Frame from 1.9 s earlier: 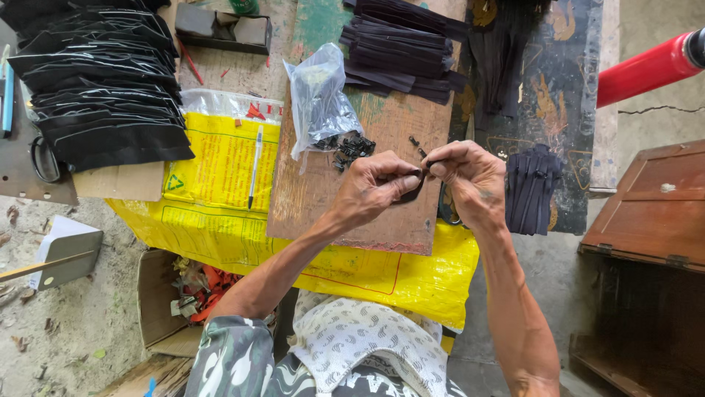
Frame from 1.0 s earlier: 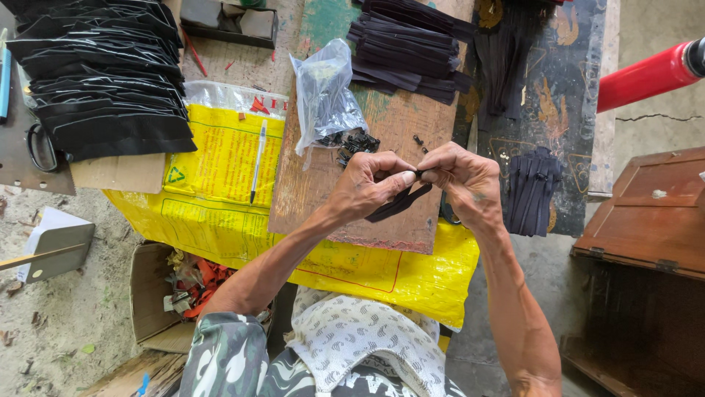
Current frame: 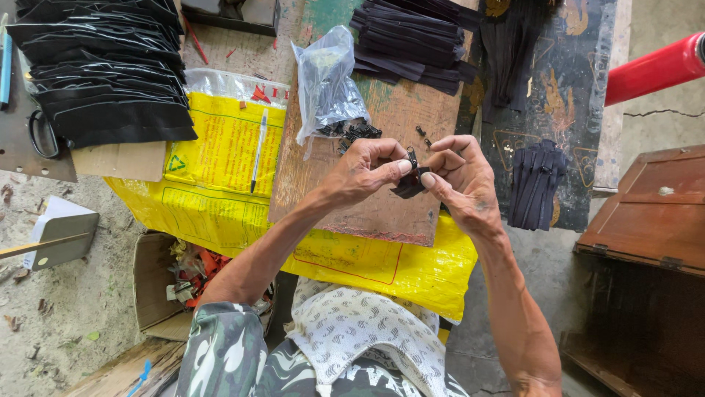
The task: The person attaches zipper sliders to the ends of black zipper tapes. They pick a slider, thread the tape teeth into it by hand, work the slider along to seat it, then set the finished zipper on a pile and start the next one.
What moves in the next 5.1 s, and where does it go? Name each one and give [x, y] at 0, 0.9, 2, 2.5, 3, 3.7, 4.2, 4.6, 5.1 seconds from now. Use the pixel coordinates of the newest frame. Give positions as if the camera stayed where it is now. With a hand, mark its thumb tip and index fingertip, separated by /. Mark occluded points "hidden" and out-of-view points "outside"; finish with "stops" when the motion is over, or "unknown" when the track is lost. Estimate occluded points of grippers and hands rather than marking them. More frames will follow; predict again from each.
black zipper tape: [411, 183] [404, 186] [414, 192] [417, 191] [417, 185] [413, 181] [416, 179] [507, 201] [547, 179]
small black zipper slider: [412, 158] [422, 163] [424, 170] [427, 169] [427, 171] [416, 165] [421, 167] hidden hidden
left hand: [407, 166]/[408, 170] [413, 166]/[417, 166] [415, 171]/[419, 172] [419, 169]/[423, 169] [422, 167]/[420, 172] [413, 154]/[413, 160] [410, 137]/[412, 144] [392, 153]/[396, 148] [391, 156]/[394, 152]
right hand: [425, 178]/[437, 149] [427, 175]/[427, 155] [431, 175]/[430, 162] [436, 173]/[447, 159] [431, 165]/[434, 171] [421, 172]/[423, 160] [427, 169]/[428, 164] [526, 178]/[532, 173] [548, 160]/[557, 148]

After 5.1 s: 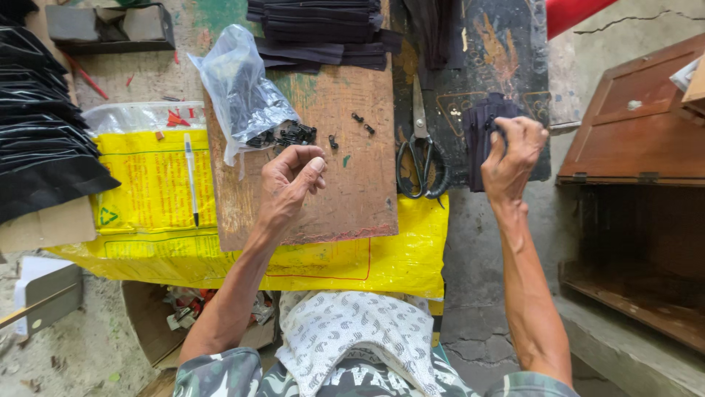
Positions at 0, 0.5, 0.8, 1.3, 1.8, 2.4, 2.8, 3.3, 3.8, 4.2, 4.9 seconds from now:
black zipper tape: [493, 143] [496, 121] [496, 134] [496, 134] [496, 134] hidden hidden hidden hidden hidden hidden
black zipper tape: hidden [307, 44] [317, 42] [352, 142] [347, 195] [335, 198] [326, 236] [301, 222] [316, 214] [324, 214] [324, 218]
small black zipper slider: [333, 142] [333, 142] [333, 142] [333, 142] [333, 142] [333, 142] [333, 142] [331, 140] [370, 140] [356, 162] [351, 170]
left hand: [319, 161]/[323, 155] [339, 66]/[331, 55] [342, 43]/[333, 32] [342, 116]/[341, 116] [344, 170]/[343, 162] [334, 184]/[326, 174] [330, 218]/[330, 213] [304, 191]/[307, 188] [318, 178]/[324, 173] [331, 181]/[338, 179] [332, 183]/[339, 182]
right hand: [489, 124]/[494, 109] [478, 128]/[489, 104] [470, 136]/[487, 114] [412, 144]/[412, 126] [354, 167]/[352, 161] [355, 162]/[350, 162] [340, 189]/[336, 188] [323, 148]/[323, 142] [358, 147]/[349, 138] [355, 167]/[348, 158] [342, 180]/[340, 171]

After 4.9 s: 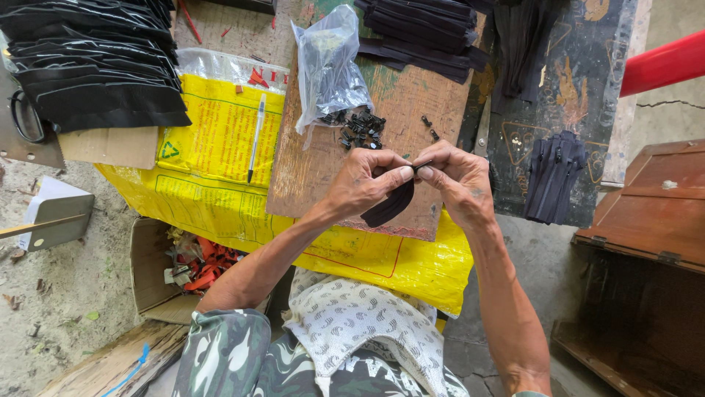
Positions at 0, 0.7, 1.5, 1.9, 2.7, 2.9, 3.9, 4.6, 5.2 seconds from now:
black zipper tape: [391, 204] [402, 193] [412, 189] [398, 196] [398, 197] [398, 197] [408, 196] [412, 195] [411, 191]
right hand: [420, 173]/[419, 164] [424, 182]/[429, 150] [425, 187]/[426, 162] [423, 182]/[423, 165] [425, 180]/[425, 164] [424, 180]/[425, 162] [425, 173]/[429, 167] [431, 173]/[440, 161] [429, 174]/[435, 157]

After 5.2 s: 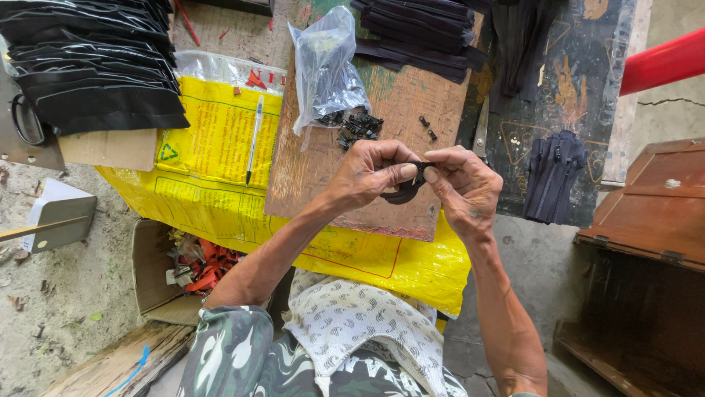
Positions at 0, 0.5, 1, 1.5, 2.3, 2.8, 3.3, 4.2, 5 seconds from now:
black zipper tape: [407, 191] [404, 192] [403, 198] [407, 193] [421, 167] [404, 187] [401, 197] [403, 189] [406, 193]
small black zipper slider: [421, 171] [419, 168] [421, 170] [422, 169] [432, 162] [447, 160] [451, 158] [490, 147] [432, 163]
right hand: [424, 174]/[431, 157] [425, 176]/[427, 163] [425, 176]/[431, 166] [427, 171]/[436, 165] [430, 166]/[440, 157] [444, 162]/[451, 151] [463, 162]/[454, 151] [499, 153]/[487, 145] [439, 167]/[441, 156]

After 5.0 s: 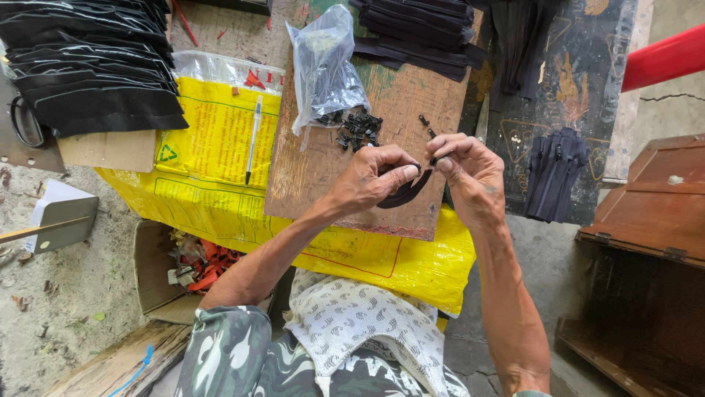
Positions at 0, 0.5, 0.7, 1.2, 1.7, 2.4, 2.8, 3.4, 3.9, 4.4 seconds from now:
small black zipper slider: [433, 162] [422, 165] [421, 163] [419, 169] [419, 151] [415, 165] [418, 174] [417, 170] [419, 170] [422, 174]
right hand: [440, 166]/[441, 155] [429, 168]/[430, 159] [428, 164]/[429, 156] [425, 170]/[425, 161] [421, 167]/[427, 144] [423, 184]/[429, 150] [419, 186]/[420, 176] [424, 179]/[427, 160] [425, 178]/[427, 160] [426, 178]/[428, 166]

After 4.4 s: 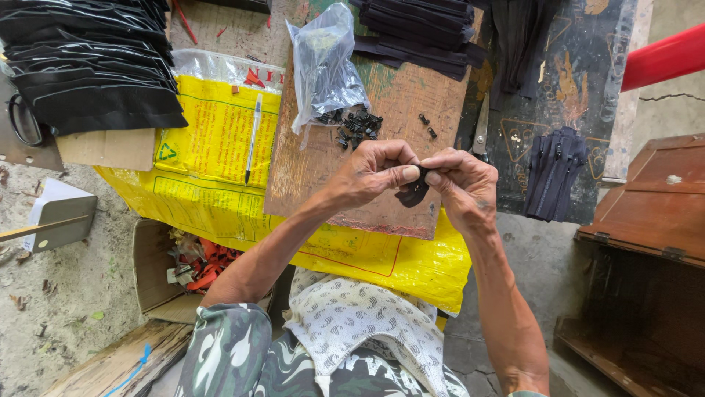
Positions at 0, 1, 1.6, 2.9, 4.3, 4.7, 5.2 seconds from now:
black zipper tape: [414, 190] [421, 181] [420, 159] [407, 174] [562, 167] stops
black zipper tape: hidden hidden hidden [432, 60] [432, 60] [433, 44] [441, 95]
left hand: [415, 172]/[416, 174] [421, 165]/[421, 170] [417, 154]/[417, 158] [408, 132]/[414, 135] [372, 144]/[375, 138] [383, 124]/[387, 120] [416, 105]/[409, 64]
right hand: [428, 176]/[429, 164] [434, 161]/[438, 167] [422, 169]/[432, 157] [426, 162]/[429, 159] [518, 121]/[525, 114] [449, 47]/[454, 37] [443, 101]/[449, 79]

